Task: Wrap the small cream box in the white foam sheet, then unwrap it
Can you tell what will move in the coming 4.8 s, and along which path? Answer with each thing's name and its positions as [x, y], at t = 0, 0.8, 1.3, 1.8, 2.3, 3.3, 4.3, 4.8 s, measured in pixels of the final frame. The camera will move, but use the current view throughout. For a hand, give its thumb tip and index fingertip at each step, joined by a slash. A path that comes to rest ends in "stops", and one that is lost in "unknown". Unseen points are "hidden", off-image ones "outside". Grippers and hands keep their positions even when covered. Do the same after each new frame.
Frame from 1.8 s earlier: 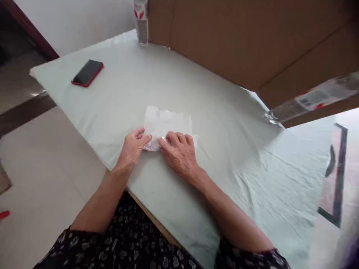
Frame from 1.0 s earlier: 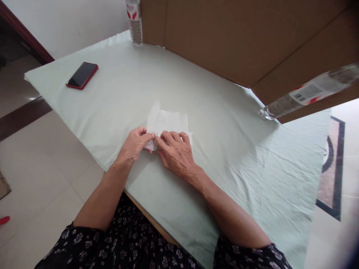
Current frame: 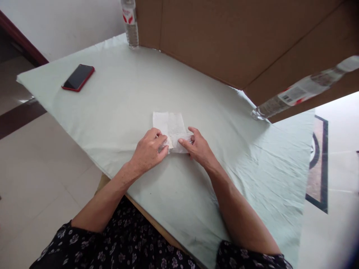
white foam sheet: [170, 132] [161, 128] [163, 131] [163, 127] [164, 129] [168, 140] [164, 141] [166, 138]
left hand: [165, 144]/[167, 142] [161, 146]/[165, 132] [162, 142]/[164, 137] [163, 142]/[167, 128] [163, 142]/[168, 137] [164, 143]/[158, 127] [160, 133]/[159, 134] [166, 145]/[160, 120]
right hand: [179, 138]/[185, 127] [170, 143]/[165, 127] [178, 129]/[175, 117] [171, 133]/[164, 122] [167, 122]/[170, 118] [166, 138]/[161, 139] [167, 135]/[167, 139] [178, 130]/[174, 126]

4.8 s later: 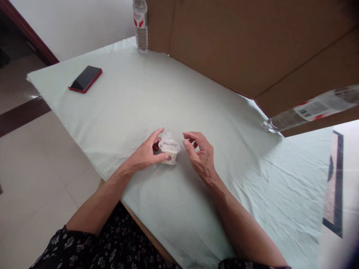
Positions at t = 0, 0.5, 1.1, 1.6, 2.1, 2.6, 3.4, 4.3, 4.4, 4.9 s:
small cream box with red logo: [169, 155] [166, 157] [167, 156] [167, 154] [165, 154] [166, 150] [174, 143] stops
left hand: [169, 156]/[164, 128] [168, 154]/[165, 130] [167, 151]/[164, 130] [168, 152]/[167, 131] [166, 149]/[168, 134] [160, 151]/[161, 130] [157, 148]/[152, 132] [147, 151]/[143, 132] [157, 147]/[155, 127] [164, 150]/[171, 126]
right hand: [184, 141]/[179, 136] [168, 151]/[161, 145] [168, 151]/[171, 134] [171, 136]/[171, 129] [172, 152]/[164, 147] [170, 158]/[179, 129] [168, 154]/[180, 127] [171, 149]/[179, 126] [171, 149]/[179, 126] [171, 152]/[180, 129]

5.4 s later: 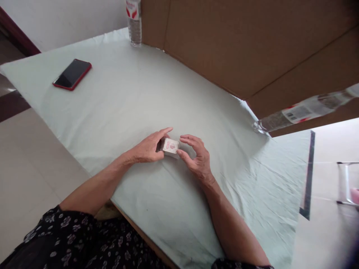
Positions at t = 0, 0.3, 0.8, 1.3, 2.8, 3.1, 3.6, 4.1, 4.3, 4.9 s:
small cream box with red logo: [171, 147] [169, 145] [171, 142] [173, 161] [172, 148] [171, 146] [171, 146] [173, 148] [213, 148] [229, 160]
white foam sheet: [171, 146] [168, 146] [170, 139] [177, 149] [175, 138] [174, 135] [172, 142] [169, 149] stops
left hand: [162, 153]/[173, 129] [162, 153]/[174, 129] [168, 150]/[171, 121] [168, 153]/[175, 132] [151, 136]/[150, 138] [152, 132]/[154, 126] [160, 140]/[163, 138] [165, 159]/[167, 132] [166, 162]/[167, 133] [168, 158]/[167, 132]
right hand: [178, 149]/[179, 140] [174, 143]/[172, 144] [179, 127]/[176, 130] [202, 114]/[197, 124] [197, 139]/[192, 136] [196, 134]/[193, 131] [170, 189]/[162, 178] [173, 153]/[174, 140] [210, 152]/[216, 140] [167, 170]/[171, 150]

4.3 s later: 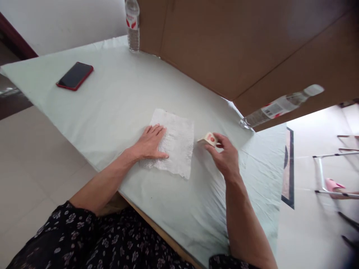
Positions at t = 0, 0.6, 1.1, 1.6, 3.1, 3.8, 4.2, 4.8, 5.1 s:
small cream box with red logo: [208, 140] [222, 150] [220, 148] [178, 141] [172, 142] [178, 142] [175, 150] stops
white foam sheet: [171, 143] [171, 143] [171, 143] [171, 143] [171, 143] [176, 130] [174, 137] stops
left hand: [167, 156]/[166, 130] [169, 152]/[166, 129] [165, 152]/[165, 128] [156, 144]/[163, 127] [162, 157]/[164, 158] [172, 141]/[169, 143] [171, 148]/[166, 151] stops
right hand: [205, 144]/[210, 134] [168, 163]/[171, 145] [214, 150]/[222, 137] [174, 146]/[173, 130] [172, 148]/[172, 131] [179, 143]/[181, 145] [176, 149]/[180, 151] [177, 147]/[179, 151] [184, 144]/[185, 142]

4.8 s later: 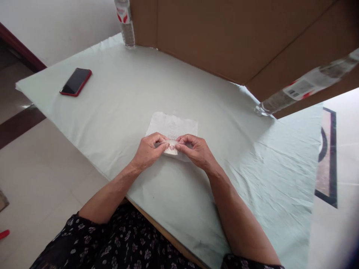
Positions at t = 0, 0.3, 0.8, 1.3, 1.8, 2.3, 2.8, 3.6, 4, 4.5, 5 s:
white foam sheet: [172, 134] [172, 136] [171, 135] [170, 134] [175, 131] [178, 134] [182, 139] [182, 136] [179, 132] [174, 131] [175, 134]
left hand: [169, 144]/[165, 148] [170, 145]/[167, 147] [147, 142]/[150, 139] [149, 144]/[143, 139] [158, 142]/[154, 144] [159, 150]/[169, 149] [166, 149]/[172, 151] [168, 149]/[171, 152] [167, 150]/[175, 145] [170, 147]/[169, 150] [170, 148]/[174, 144]
right hand: [176, 145]/[180, 148] [183, 140]/[185, 138] [170, 153]/[164, 148] [168, 149]/[166, 149] [169, 153]/[164, 148] [176, 159]/[169, 154] [199, 156]/[203, 147] [181, 143]/[192, 127] [176, 143]/[189, 126] [179, 154]/[172, 131] [171, 131]/[178, 131]

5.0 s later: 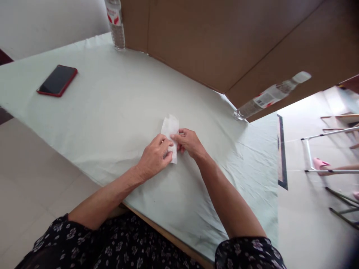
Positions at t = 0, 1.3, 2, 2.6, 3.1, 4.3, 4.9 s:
small cream box with red logo: hidden [168, 150] [168, 153] [166, 150] [167, 149] [164, 145] [168, 140]
white foam sheet: [171, 137] [170, 149] [168, 148] [166, 146] [167, 146] [164, 144] [167, 140]
left hand: [168, 151]/[173, 147] [160, 155]/[169, 141] [167, 153]/[168, 141] [167, 150]/[166, 138] [167, 147]/[168, 136] [161, 143]/[161, 132] [161, 140]/[157, 125]
right hand: [168, 135]/[174, 134] [171, 150]/[168, 143] [169, 149]/[165, 142] [169, 133]/[168, 137] [168, 133]/[167, 136] [167, 153]/[168, 128] [168, 150]/[170, 127]

